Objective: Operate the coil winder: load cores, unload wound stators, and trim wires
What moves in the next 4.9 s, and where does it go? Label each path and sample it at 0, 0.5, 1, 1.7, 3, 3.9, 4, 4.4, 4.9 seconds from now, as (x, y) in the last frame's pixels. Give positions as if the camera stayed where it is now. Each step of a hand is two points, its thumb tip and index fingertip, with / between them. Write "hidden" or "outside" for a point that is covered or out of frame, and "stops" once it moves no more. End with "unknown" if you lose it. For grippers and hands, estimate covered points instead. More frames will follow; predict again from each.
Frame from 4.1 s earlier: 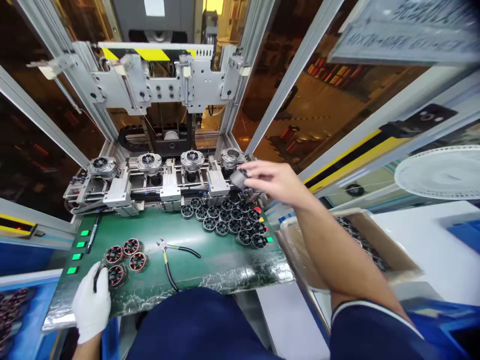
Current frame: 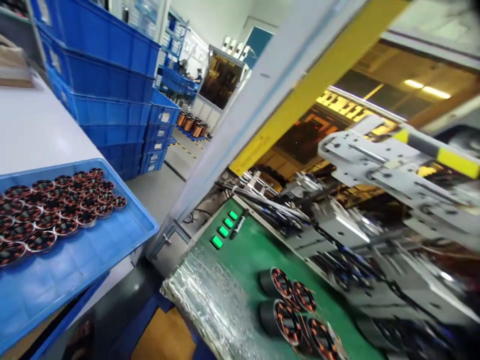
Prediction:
copper-wound stator: (321, 340) (321, 340) (321, 340) (321, 340) (338, 342) outside outside outside outside
copper-wound stator: (283, 322) (283, 322) (283, 322) (258, 298) outside stops
copper-wound stator: (277, 283) (277, 283) (277, 283) (277, 283) (310, 302) outside outside stops
copper-wound stator: (303, 297) (303, 297) (303, 297) (303, 297) (303, 297) (303, 297) (303, 297) (318, 302) (321, 332)

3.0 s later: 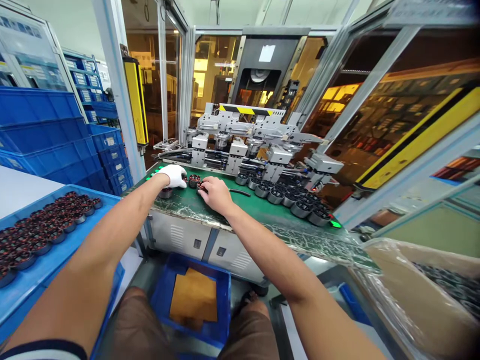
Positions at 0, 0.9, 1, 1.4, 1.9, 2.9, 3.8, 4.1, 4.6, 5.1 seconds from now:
copper-wound stator: (203, 187) (205, 186) (205, 188) (212, 188) (214, 187) (218, 186) (215, 185) (189, 249) (196, 303) (195, 325)
copper-wound stator: (183, 178) (181, 189) (184, 194) stops
copper-wound stator: (194, 181) (194, 181) (194, 181) (198, 180) (194, 187) (194, 186) (197, 192) stops
left hand: (186, 188)/(188, 176) (187, 194)/(186, 179) (190, 189)/(188, 174) (200, 189)/(201, 179) (199, 195)/(198, 184) (198, 195)/(198, 183) (212, 196)/(217, 182) (199, 265)/(200, 234) (190, 301)/(206, 266) (198, 348)/(204, 304)
right hand: (199, 191)/(201, 188) (203, 194)/(201, 191) (201, 189)/(203, 184) (209, 191)/(210, 189) (205, 197)/(202, 192) (222, 200)/(218, 201) (229, 199)/(223, 200) (230, 268)/(222, 271) (205, 303)/(207, 301) (236, 310)/(228, 308)

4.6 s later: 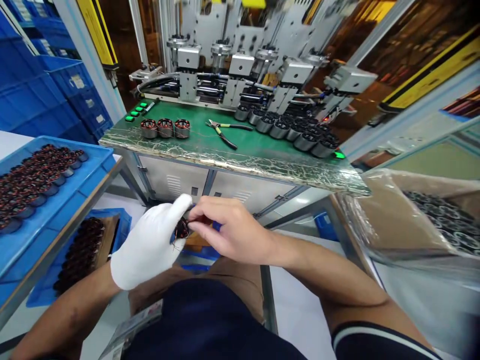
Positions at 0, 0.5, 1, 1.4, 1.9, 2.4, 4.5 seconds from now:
green and black wire cutters: (219, 128) (219, 128) (219, 128) (219, 128) (226, 158) (216, 251) (227, 145)
copper-wound stator: (182, 228) (183, 244) (180, 223) (169, 222) (152, 220) (178, 219) outside
left hand: (178, 228)/(190, 196) (187, 260)/(190, 227) (193, 240)/(185, 205) (178, 237)/(166, 210) (165, 233)/(149, 207) (190, 236)/(179, 207) outside
right hand: (190, 226)/(192, 225) (221, 229)/(214, 229) (207, 229)/(207, 234) (218, 138)/(228, 116) (234, 180)/(232, 155) (220, 271)/(207, 234) (232, 154)/(235, 151)

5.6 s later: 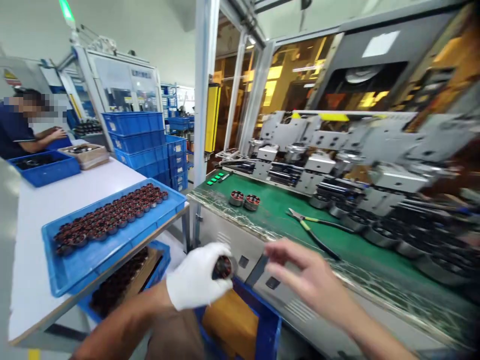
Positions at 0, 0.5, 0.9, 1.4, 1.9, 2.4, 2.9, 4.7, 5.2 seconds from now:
green and black wire cutters: (306, 222) (306, 222) (306, 222) (306, 222) (306, 222) (311, 258) (258, 335) hidden hidden
copper-wound stator: (223, 267) (229, 292) (236, 320) (238, 286) (214, 263) (213, 265) (226, 278) (134, 260) (89, 247)

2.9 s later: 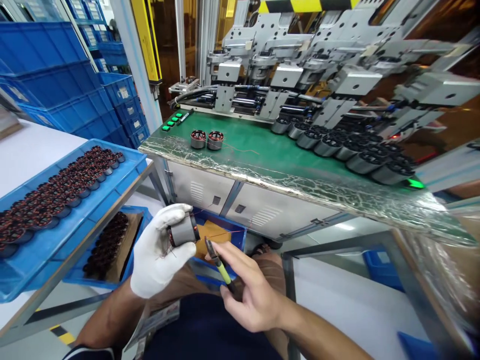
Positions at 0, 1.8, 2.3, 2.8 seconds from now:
green and black wire cutters: (221, 266) hidden hidden (256, 155)
copper-wound stator: (183, 231) (102, 236) (36, 245) hidden
left hand: (193, 245)/(184, 217) (84, 250)/(79, 236) (43, 246)/(33, 243) (73, 192)/(61, 179)

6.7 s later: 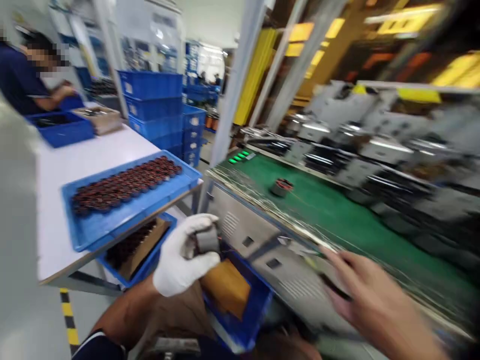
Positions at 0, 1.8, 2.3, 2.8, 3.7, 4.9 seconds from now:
copper-wound stator: (205, 240) (128, 216) (97, 209) hidden hidden hidden
copper-wound stator: (281, 187) (281, 187) (281, 187) (281, 187) (265, 302) (243, 271)
left hand: (221, 263)/(212, 229) (137, 222)/(134, 209) (115, 204)/(106, 207) (253, 197)/(252, 166) (270, 312)/(273, 298) (260, 307)/(255, 261)

